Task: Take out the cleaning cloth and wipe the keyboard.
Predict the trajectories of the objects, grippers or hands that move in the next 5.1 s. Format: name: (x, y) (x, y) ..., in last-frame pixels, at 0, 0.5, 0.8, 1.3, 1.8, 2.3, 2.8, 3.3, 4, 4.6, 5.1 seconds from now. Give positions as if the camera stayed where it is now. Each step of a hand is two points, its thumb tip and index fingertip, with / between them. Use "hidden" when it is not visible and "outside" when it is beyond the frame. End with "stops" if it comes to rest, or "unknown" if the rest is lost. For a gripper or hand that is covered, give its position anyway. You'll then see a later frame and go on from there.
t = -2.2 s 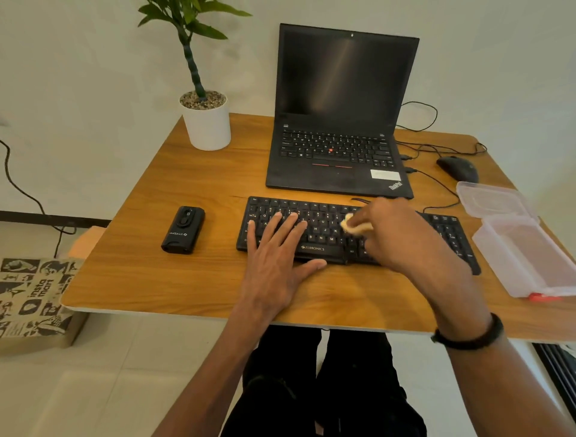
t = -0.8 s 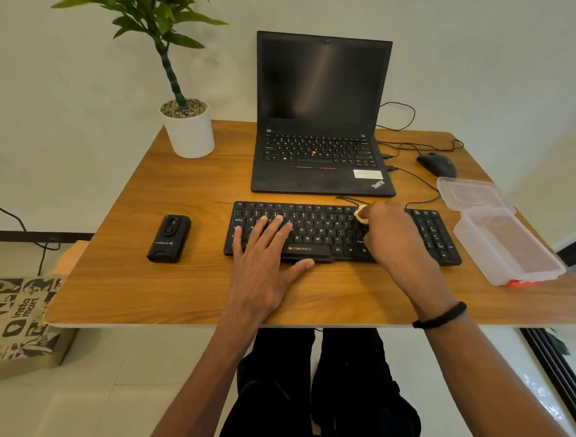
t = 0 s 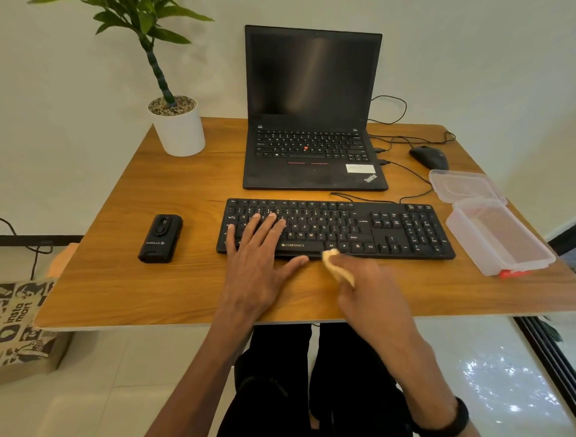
yellow cleaning cloth: (336, 266) (326, 253) (261, 253) (239, 193) (234, 256) (240, 199) (384, 201) (369, 242) (341, 234) (381, 185) (275, 190)
left hand: (309, 255)/(281, 215) (234, 242)/(214, 223) (206, 235)/(202, 220) (231, 238)/(200, 215) (241, 265)/(198, 216) (275, 260)/(260, 229) (263, 256)/(256, 228) (264, 257)/(255, 230) (264, 261)/(250, 232) (261, 255)/(218, 214) (262, 254)/(213, 210)
right hand: (347, 281)/(330, 253) (319, 265)/(323, 245) (254, 264)/(256, 245) (249, 202)/(240, 186) (241, 261)/(216, 257) (269, 210)/(243, 201) (390, 219)/(386, 203) (389, 263)/(369, 240) (324, 253)/(317, 246) (380, 202)/(383, 182) (268, 219)/(269, 203)

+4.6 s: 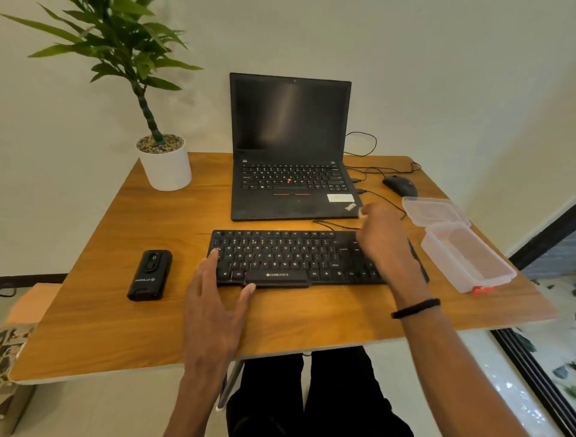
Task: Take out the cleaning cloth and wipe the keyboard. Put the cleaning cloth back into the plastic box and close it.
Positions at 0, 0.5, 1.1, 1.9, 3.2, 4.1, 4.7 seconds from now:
yellow cleaning cloth: (361, 214) (264, 222) (223, 272) (306, 265) (478, 258) (453, 236) (406, 297)
left hand: (253, 286)/(211, 247) (255, 284)/(205, 244) (242, 289)/(199, 243) (253, 287)/(210, 248) (478, 237)/(458, 223) (451, 231)/(444, 223) (338, 292)/(329, 274)
right hand: (362, 230)/(363, 211) (258, 250)/(258, 234) (259, 291)/(227, 279) (292, 299)/(290, 252) (511, 274)/(524, 268) (460, 249)/(476, 225) (428, 306)/(421, 290)

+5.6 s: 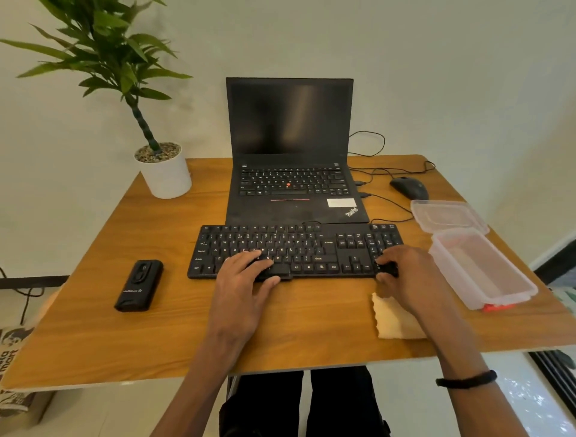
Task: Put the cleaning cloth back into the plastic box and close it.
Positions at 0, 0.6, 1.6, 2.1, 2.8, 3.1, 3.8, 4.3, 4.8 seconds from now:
yellow cleaning cloth: (396, 318) (396, 318) (396, 318) (396, 318) (418, 320) (437, 318) (478, 315) (479, 264) (466, 255)
left hand: (276, 280)/(268, 260) (230, 217)/(220, 223) (215, 220)/(216, 226) (240, 218)/(236, 207) (395, 324)/(402, 304) (422, 277)/(417, 271) (486, 274)/(481, 278) (473, 255)/(476, 235) (469, 249)/(456, 244)
right hand: (378, 276)/(378, 256) (352, 215)/(359, 218) (318, 260)/(333, 231) (330, 252)/(345, 221) (439, 355)/(438, 329) (490, 309)/(477, 300) (511, 318)/(519, 298) (505, 259)/(488, 254) (487, 262)/(484, 261)

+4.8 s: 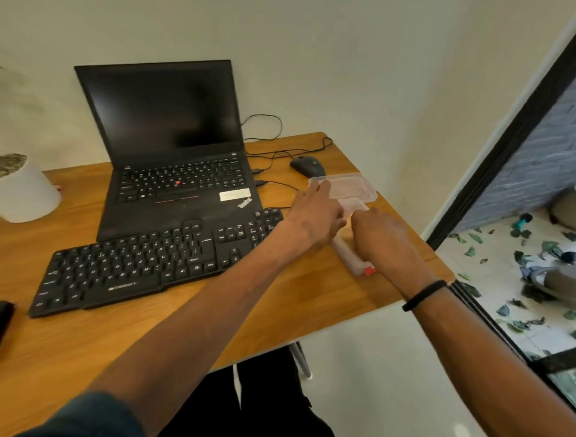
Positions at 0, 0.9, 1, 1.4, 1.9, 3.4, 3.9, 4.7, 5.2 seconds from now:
yellow cleaning cloth: (347, 225) hidden hidden hidden (360, 249) (360, 249) (360, 249) hidden hidden
small black cleaning gadget: (4, 319) outside outside outside (131, 184) (360, 231) stops
clear plastic lid: (346, 187) (346, 187) (346, 187) (346, 187) (346, 187) (346, 187) (344, 193) (358, 227) (357, 231)
left hand: (348, 219)/(340, 215) outside outside outside (118, 206)/(113, 183) (342, 190)/(339, 198) (315, 188)/(319, 199) (352, 196)/(343, 196) (350, 198)/(343, 195)
right hand: (364, 228)/(363, 228) outside outside outside (136, 211)/(141, 173) (379, 209)/(373, 206) (370, 197)/(379, 189) (399, 256)/(394, 237) (397, 252)/(398, 238)

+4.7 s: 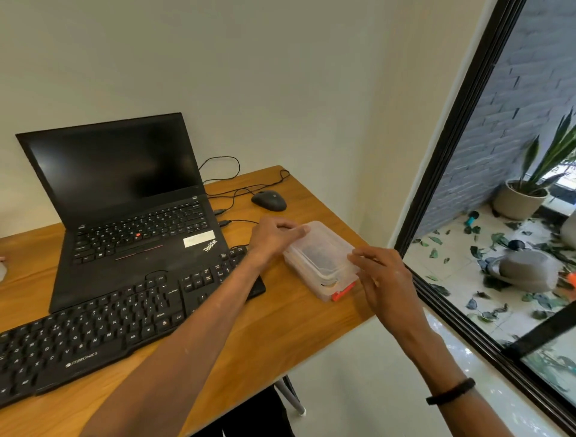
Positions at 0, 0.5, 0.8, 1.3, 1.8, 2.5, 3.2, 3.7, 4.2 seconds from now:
small black cleaning gadget: (320, 259) (320, 259) (320, 259) (320, 259) (320, 259) (310, 257) (307, 256) (307, 251) (294, 222)
clear plastic box with red latches: (322, 268) (322, 268) (323, 268) (321, 269) (318, 267) (314, 263) (312, 260) (312, 257) (299, 226)
clear plastic lid: (323, 251) (323, 254) (324, 254) (323, 257) (320, 256) (315, 255) (311, 253) (311, 249) (294, 216)
left hand: (309, 226)/(302, 226) (308, 227)/(302, 226) (304, 225)/(298, 228) (304, 235)/(292, 236) (302, 232)/(290, 226) (300, 227)/(294, 222) (316, 229)/(297, 221) (303, 222)/(290, 219) (278, 237)/(273, 225)
right hand: (359, 276)/(351, 259) (356, 273)/(355, 259) (346, 269)/(360, 253) (348, 267)/(351, 277) (351, 271)/(350, 272) (333, 282)/(346, 267) (326, 285)/(338, 269) (327, 262)/(336, 260) (320, 206)/(317, 209)

